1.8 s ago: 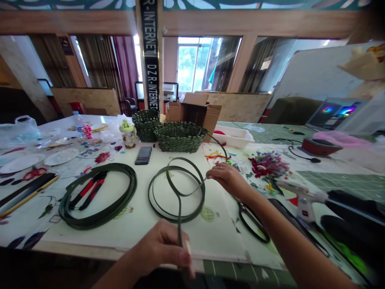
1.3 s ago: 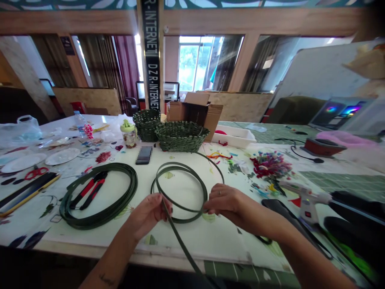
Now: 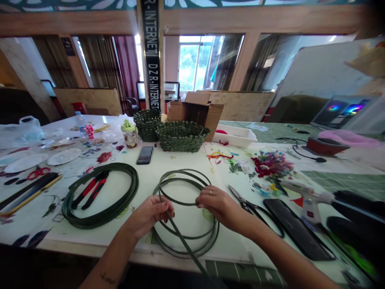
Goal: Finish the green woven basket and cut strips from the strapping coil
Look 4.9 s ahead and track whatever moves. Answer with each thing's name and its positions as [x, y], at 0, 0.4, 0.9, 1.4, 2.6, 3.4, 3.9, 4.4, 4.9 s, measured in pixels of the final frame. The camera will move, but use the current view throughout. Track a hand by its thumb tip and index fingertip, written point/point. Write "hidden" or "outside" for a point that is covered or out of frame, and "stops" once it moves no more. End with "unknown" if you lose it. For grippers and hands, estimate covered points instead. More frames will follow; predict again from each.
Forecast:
small green strapping coil: [184, 209] [184, 213] [185, 211] [184, 204] [192, 182] [188, 197] [183, 191] stops
left hand: [171, 203]/[173, 210] [167, 197]/[170, 207] [165, 210]/[164, 233] [167, 201]/[169, 206] [175, 205]/[172, 223] [171, 198]/[172, 207] [182, 231]/[181, 250] [193, 224]/[191, 238] [171, 194]/[173, 208]
right hand: [199, 203]/[197, 210] [200, 226]/[198, 231] [203, 188]/[198, 190] [199, 209]/[194, 215] [205, 187]/[202, 190] [187, 219]/[187, 225] [202, 185]/[198, 190] [186, 207]/[182, 203] [184, 208]/[183, 217]

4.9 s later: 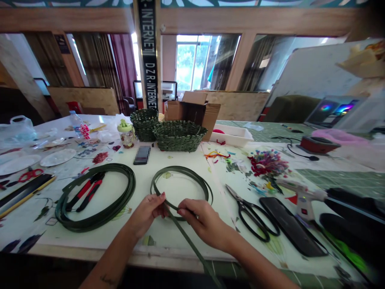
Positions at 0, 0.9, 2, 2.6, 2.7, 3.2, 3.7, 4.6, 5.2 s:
left hand: [168, 195]/[171, 209] [194, 284]/outside [173, 198]/[176, 214] [195, 255]/[194, 271] [207, 278]/outside [195, 234]/[193, 250] [178, 200]/[182, 218] [203, 284]/outside [196, 224]/[195, 244]
right hand: [182, 209]/[182, 217] [198, 176]/[197, 180] [185, 208]/[183, 217] [197, 186]/[194, 190] [197, 182]/[195, 185] [185, 207]/[184, 205] [185, 206]/[186, 215] [205, 183]/[203, 186] [190, 204]/[192, 204]

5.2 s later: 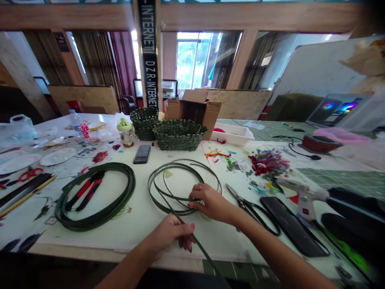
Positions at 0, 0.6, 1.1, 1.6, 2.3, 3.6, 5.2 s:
small green strapping coil: [182, 187] [183, 188] [179, 191] [181, 186] [176, 183] [188, 182] [186, 174]
left hand: [195, 224]/[194, 244] [165, 190]/[175, 200] [175, 204]/[177, 223] [166, 251]/[158, 285] [197, 227]/[199, 248] [150, 261]/[150, 270] unknown
right hand: [189, 203]/[192, 204] [186, 197]/[187, 206] [190, 203]/[189, 210] [212, 175]/[208, 178] [175, 194]/[173, 192] [213, 168]/[210, 170] [174, 178]/[173, 182]

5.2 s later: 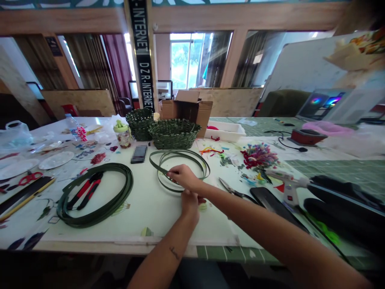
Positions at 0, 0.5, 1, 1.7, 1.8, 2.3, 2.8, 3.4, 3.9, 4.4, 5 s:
small green strapping coil: [180, 170] [181, 167] [177, 168] [168, 177] [168, 177] [173, 176] [172, 178] [174, 177] stops
black-handled scissors: [236, 193] [236, 193] [236, 193] [236, 193] [236, 193] [236, 193] [238, 201] [237, 216] [204, 227] [192, 228] [197, 221]
right hand: [169, 174]/[168, 179] [179, 175]/[175, 180] [171, 179]/[170, 187] [178, 198]/[171, 185] [187, 199]/[180, 187] [194, 213]/[185, 206] [240, 207]/[247, 203] [227, 222]/[228, 225] [209, 223]/[193, 238] [191, 237]/[183, 241] [192, 224]/[188, 229]

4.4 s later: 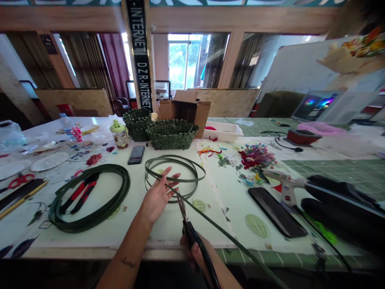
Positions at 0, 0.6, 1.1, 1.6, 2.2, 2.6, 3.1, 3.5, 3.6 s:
black-handled scissors: [191, 231] [196, 224] [191, 216] [190, 217] [191, 219] [187, 206] [196, 210] [229, 195] [227, 210]
left hand: [165, 175]/[171, 168] [172, 175]/[176, 168] [167, 177]/[171, 170] [165, 176]/[168, 168] [161, 170]/[165, 166] [164, 175]/[165, 175] [153, 174]/[154, 171] [146, 173]/[140, 168] [151, 175]/[146, 166]
right hand: [190, 240]/[182, 243] [191, 226]/[187, 231] [182, 211]/[185, 226] [180, 210]/[184, 226] [191, 212]/[181, 227] [184, 198]/[179, 214] [194, 200]/[189, 217] [226, 200]/[230, 204] [229, 214]/[232, 215]

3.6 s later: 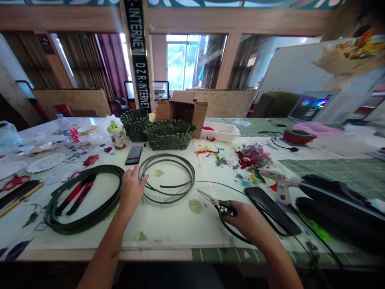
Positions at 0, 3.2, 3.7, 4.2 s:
black-handled scissors: [223, 210] [218, 195] stops
thin green strapping strip: [242, 193] [128, 130] [106, 190] [148, 199]
left hand: [148, 175]/[143, 166] [103, 158]/[107, 153] [85, 117]/[75, 121] [89, 129]/[92, 131]

